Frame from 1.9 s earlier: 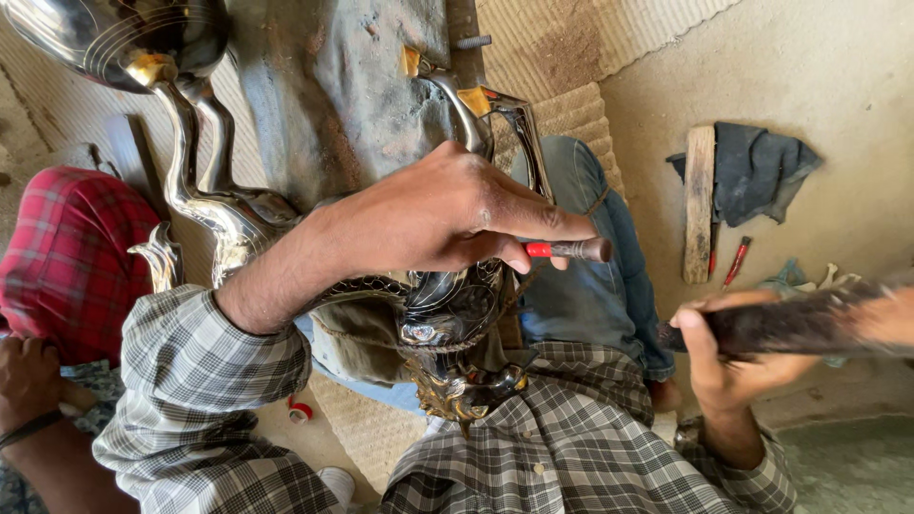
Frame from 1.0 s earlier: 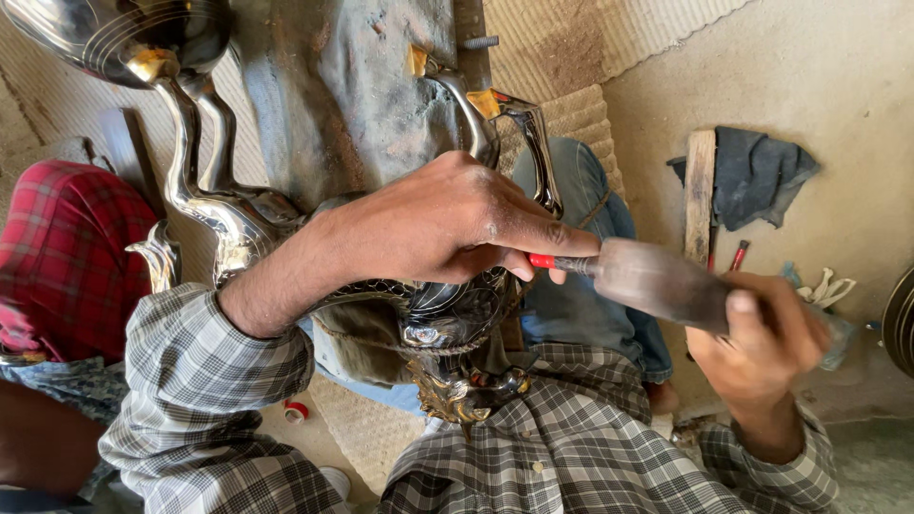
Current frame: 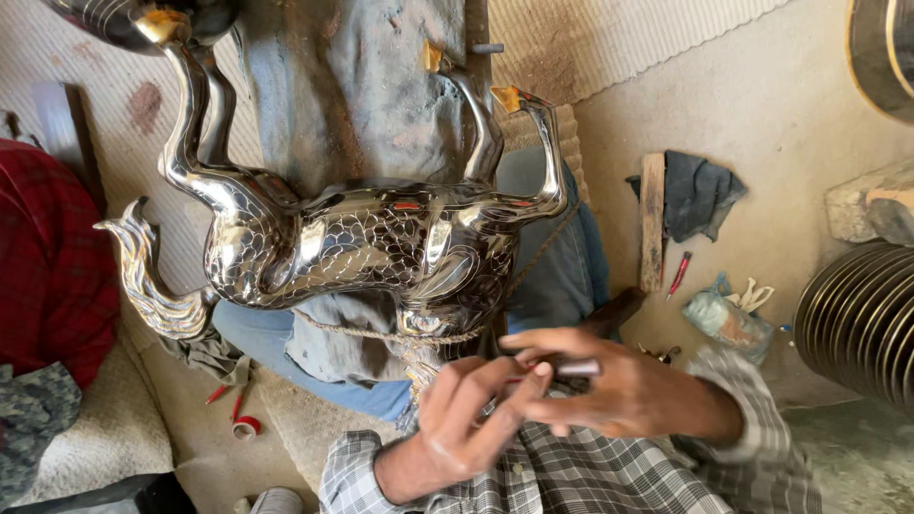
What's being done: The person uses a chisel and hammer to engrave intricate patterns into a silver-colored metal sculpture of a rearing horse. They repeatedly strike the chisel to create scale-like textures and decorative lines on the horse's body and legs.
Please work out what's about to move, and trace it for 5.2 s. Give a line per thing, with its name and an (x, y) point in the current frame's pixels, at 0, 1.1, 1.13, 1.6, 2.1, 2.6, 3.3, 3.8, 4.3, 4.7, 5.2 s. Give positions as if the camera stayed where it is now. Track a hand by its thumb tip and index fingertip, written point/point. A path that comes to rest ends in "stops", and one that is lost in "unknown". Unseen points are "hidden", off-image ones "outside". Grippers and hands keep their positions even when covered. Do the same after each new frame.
steel chisel with red tape: (557, 370) (524, 205) (524, 205) (520, 209) (520, 217) (521, 228) (524, 235) (535, 222) (504, 352) (473, 201) (542, 211)
dark wooden mallet stick: (611, 314) (611, 314) (611, 314) (611, 314) (611, 314) (611, 314) (611, 314) (611, 314) (611, 314) (588, 326) (711, 255)
left hand: (527, 387)/(528, 364) (516, 396)/(534, 362) (517, 397)/(534, 362) (520, 399)/(534, 365) (515, 401)/(528, 368) (511, 399)/(524, 370) (510, 400)/(523, 374) (521, 415)/(519, 380) (510, 364)/(513, 349) (495, 227)/(486, 181) (527, 242)/(564, 186)
right hand: (550, 400)/(527, 398) (480, 247)/(473, 235) (480, 247)/(473, 235) (475, 254)/(471, 240) (485, 272)/(481, 258) (493, 283)/(482, 269) (511, 297)/(497, 285) (521, 291)/(505, 289) (534, 367)/(551, 348) (621, 322)/(613, 285) (650, 305)/(676, 265)

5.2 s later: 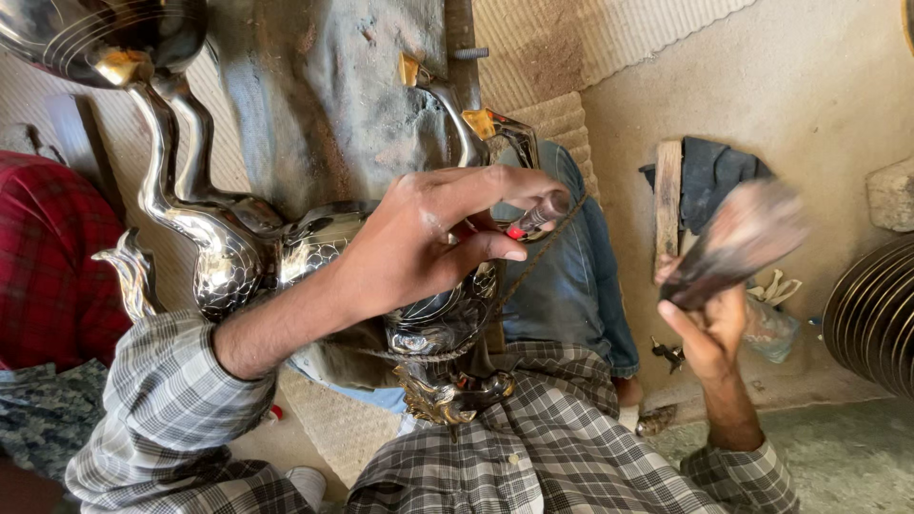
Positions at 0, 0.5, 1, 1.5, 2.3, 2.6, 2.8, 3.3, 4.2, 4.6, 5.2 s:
steel chisel with red tape: (534, 218) (552, 256) (525, 242) (451, 240) (441, 274) hidden hidden hidden (471, 228) (547, 263) (547, 285)
dark wooden mallet stick: (728, 250) (811, 305) (699, 197) (702, 87) (533, 131) (540, 231) (537, 203) (539, 208) (617, 183) (699, 216) (702, 308)
left hand: (521, 249)/(554, 193) (513, 264)/(584, 225) (491, 248)/(538, 211) (476, 259)/(461, 206) (469, 271)/(451, 251) (450, 279)/(409, 240) (453, 264)/(397, 227) (458, 265)/(419, 239) (487, 249)/(479, 179) (502, 261)/(563, 240) (496, 275)/(574, 272)
right hand: (664, 304)/(690, 261) (729, 306)/(882, 234) (688, 261)/(719, 199) (706, 171)/(723, 62) (688, 179)/(639, 87) (732, 205)/(573, 204) (713, 182)/(571, 177) (722, 179)/(571, 165) (710, 224)/(675, 137) (673, 271)/(722, 201) (703, 300)/(725, 293)

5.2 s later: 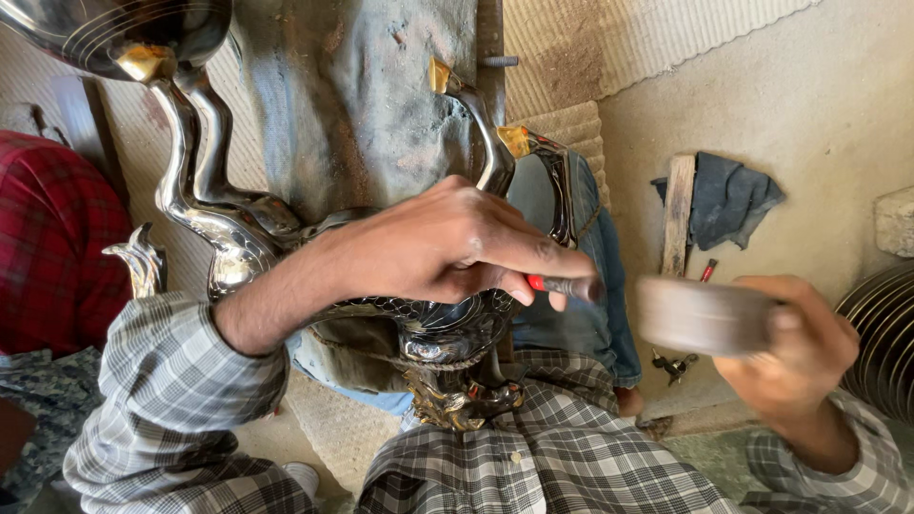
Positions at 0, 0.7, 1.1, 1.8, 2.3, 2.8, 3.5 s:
steel chisel with red tape: (560, 286) (467, 227) (463, 232) (446, 233) (450, 238) (480, 237) (536, 254)
dark wooden mallet stick: (711, 317) (667, 100) (626, 91) (585, 168) (618, 77) (699, 78) (714, 209)
left hand: (508, 275)/(589, 273) (486, 252)/(475, 197) (478, 253)/(464, 191) (465, 241)/(423, 191) (475, 253)/(441, 212) (489, 257)/(486, 208) (503, 248)/(552, 238)
right hand: (712, 309)/(736, 302) (718, 199)/(718, 76) (715, 186)/(705, 109) (712, 190)/(617, 135) (727, 164)/(672, 84) (729, 173)/(676, 72) (730, 250)/(772, 178)

